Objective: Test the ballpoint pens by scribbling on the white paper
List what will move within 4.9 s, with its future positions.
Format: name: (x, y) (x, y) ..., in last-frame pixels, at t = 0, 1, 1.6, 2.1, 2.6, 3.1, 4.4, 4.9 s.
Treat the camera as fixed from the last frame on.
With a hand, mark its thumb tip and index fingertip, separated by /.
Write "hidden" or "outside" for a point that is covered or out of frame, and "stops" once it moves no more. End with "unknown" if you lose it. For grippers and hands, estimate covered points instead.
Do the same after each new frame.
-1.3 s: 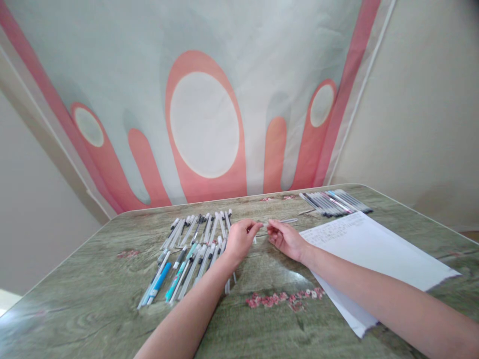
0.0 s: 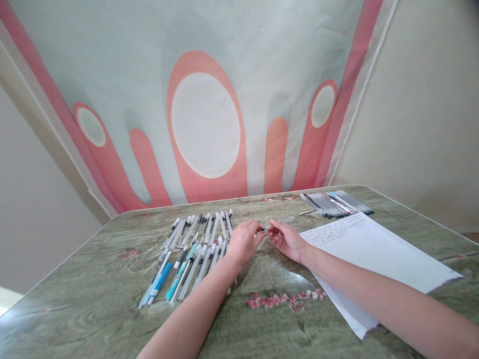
clear pen with dark end: (275, 225) (278, 222) (276, 220) (277, 220) (269, 211) (294, 198) (365, 216) (365, 216)
left hand: (264, 233)/(262, 233) (266, 236)/(263, 238) (262, 230)/(259, 232) (264, 233)/(262, 236) (258, 224)/(256, 225) (302, 258)/(298, 246) (303, 271)/(302, 258) (302, 271)/(302, 257)
right hand: (272, 221)/(272, 228) (273, 221)/(274, 228) (276, 218)/(271, 219) (274, 218)/(273, 223) (274, 220)/(270, 218) (286, 199)/(280, 193) (347, 221)/(349, 226) (348, 222)/(349, 226)

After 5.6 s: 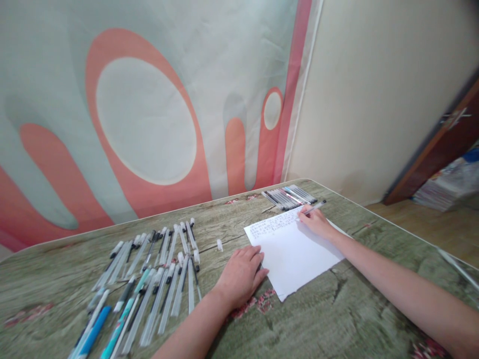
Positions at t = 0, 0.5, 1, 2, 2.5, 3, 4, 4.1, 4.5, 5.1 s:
clear pen with dark end: (313, 207) (313, 208) (313, 207) (316, 212) (243, 229) (242, 236) (242, 234) (243, 234) (240, 234) (240, 250)
left hand: (268, 272)/(267, 258) (267, 271)/(267, 258) (268, 272)/(266, 258) (233, 251)/(236, 247) (216, 252)/(216, 254) (219, 239)/(218, 241) (224, 236)/(222, 235) (227, 236)/(224, 237) (225, 235)/(223, 235) (215, 233)/(213, 232)
right hand: (300, 214)/(302, 218) (301, 214)/(303, 219) (301, 215)/(303, 219) (298, 211)/(296, 211) (232, 229)/(231, 231) (232, 235)/(230, 233) (234, 243)/(229, 232) (234, 241)/(229, 233) (235, 242)/(227, 233) (233, 251)/(225, 245)

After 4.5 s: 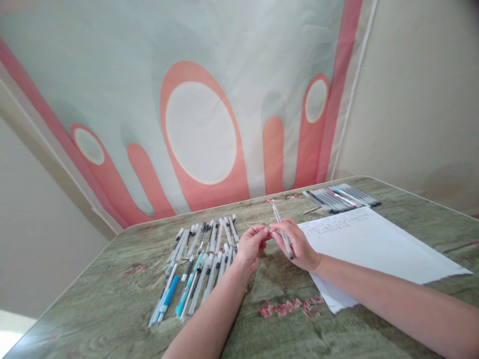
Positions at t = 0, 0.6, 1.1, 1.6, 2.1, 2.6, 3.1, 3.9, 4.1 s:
clear pen with dark end: (282, 230) (283, 245) stops
left hand: (267, 230)/(264, 230) (257, 227)/(254, 226) stops
right hand: (277, 237)/(269, 227) (276, 246)/(268, 238) stops

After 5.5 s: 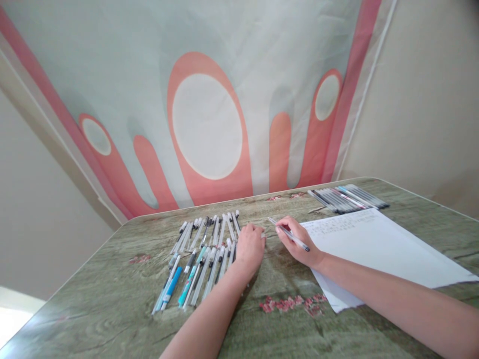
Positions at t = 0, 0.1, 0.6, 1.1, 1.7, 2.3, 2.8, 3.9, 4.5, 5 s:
clear pen with dark end: (290, 235) (290, 235) (283, 239) (284, 238) (284, 239) (271, 228) (274, 228) (265, 226) (317, 196) hidden
left hand: (264, 238)/(265, 233) (263, 239)/(266, 238) (255, 217)/(255, 218) (260, 219)/(259, 219) (273, 223)/(264, 217) (270, 221)/(259, 213) (271, 221)/(261, 212) (258, 219)/(248, 211) (277, 240)/(271, 227) (281, 249)/(280, 234)
right hand: (280, 231)/(278, 228) (280, 231)/(278, 228) (281, 242)/(271, 236) (281, 239)/(271, 232) (281, 240)/(274, 234) (284, 246)/(275, 243) (285, 249)/(276, 246) (279, 237)/(272, 236) (321, 203)/(319, 203) (234, 331)/(225, 333)

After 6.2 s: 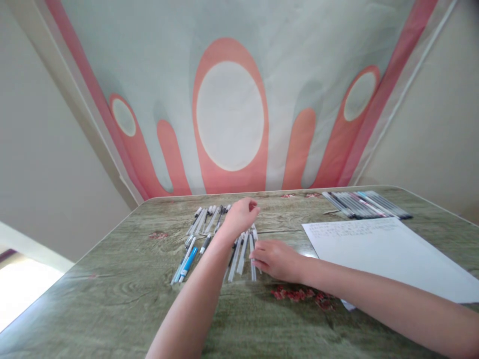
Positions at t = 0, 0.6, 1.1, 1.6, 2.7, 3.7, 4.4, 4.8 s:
frosted white pen barrel: (252, 258) (256, 245) (263, 241) (270, 205) (236, 194) (247, 198) (255, 201) (256, 201)
small black pen end piece: hidden hidden hidden (312, 248) (312, 248) (312, 248) (312, 248) (295, 233)
left hand: (257, 210)/(257, 207) (250, 218)/(251, 222) (250, 215)/(250, 217) (275, 209)/(274, 214) (234, 191)/(234, 193) (245, 194)/(245, 196) (250, 202)/(252, 202) (251, 201)/(252, 202)
right hand: (256, 263)/(257, 261) (265, 258)/(261, 248) (275, 255)/(269, 245) (276, 221)/(280, 215) (281, 223)/(271, 221) unknown

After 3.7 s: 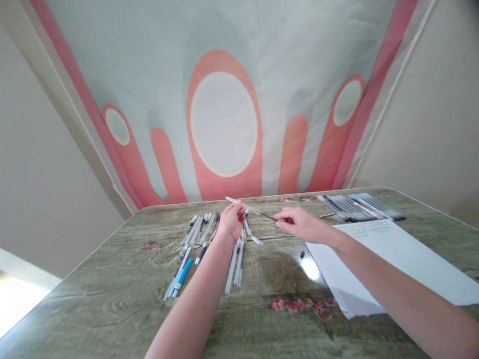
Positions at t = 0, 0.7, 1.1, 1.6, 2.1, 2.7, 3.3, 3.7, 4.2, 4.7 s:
frosted white pen barrel: (242, 205) (251, 208) (252, 208) (261, 213) (261, 213) (260, 214) (261, 216) (274, 221) (287, 227) (288, 227)
small black pen end piece: (302, 254) (302, 254) (291, 241) (279, 212) (281, 212) (281, 214) hidden hidden hidden hidden
left hand: (240, 201)/(241, 203) (246, 209)/(248, 209) (247, 208)/(248, 209) (255, 211)/(255, 213) (256, 210)/(257, 213) (257, 210)/(259, 214) (260, 215)/(262, 217) (273, 221)/(278, 221) (285, 226)/(288, 229) (286, 225)/(288, 228)

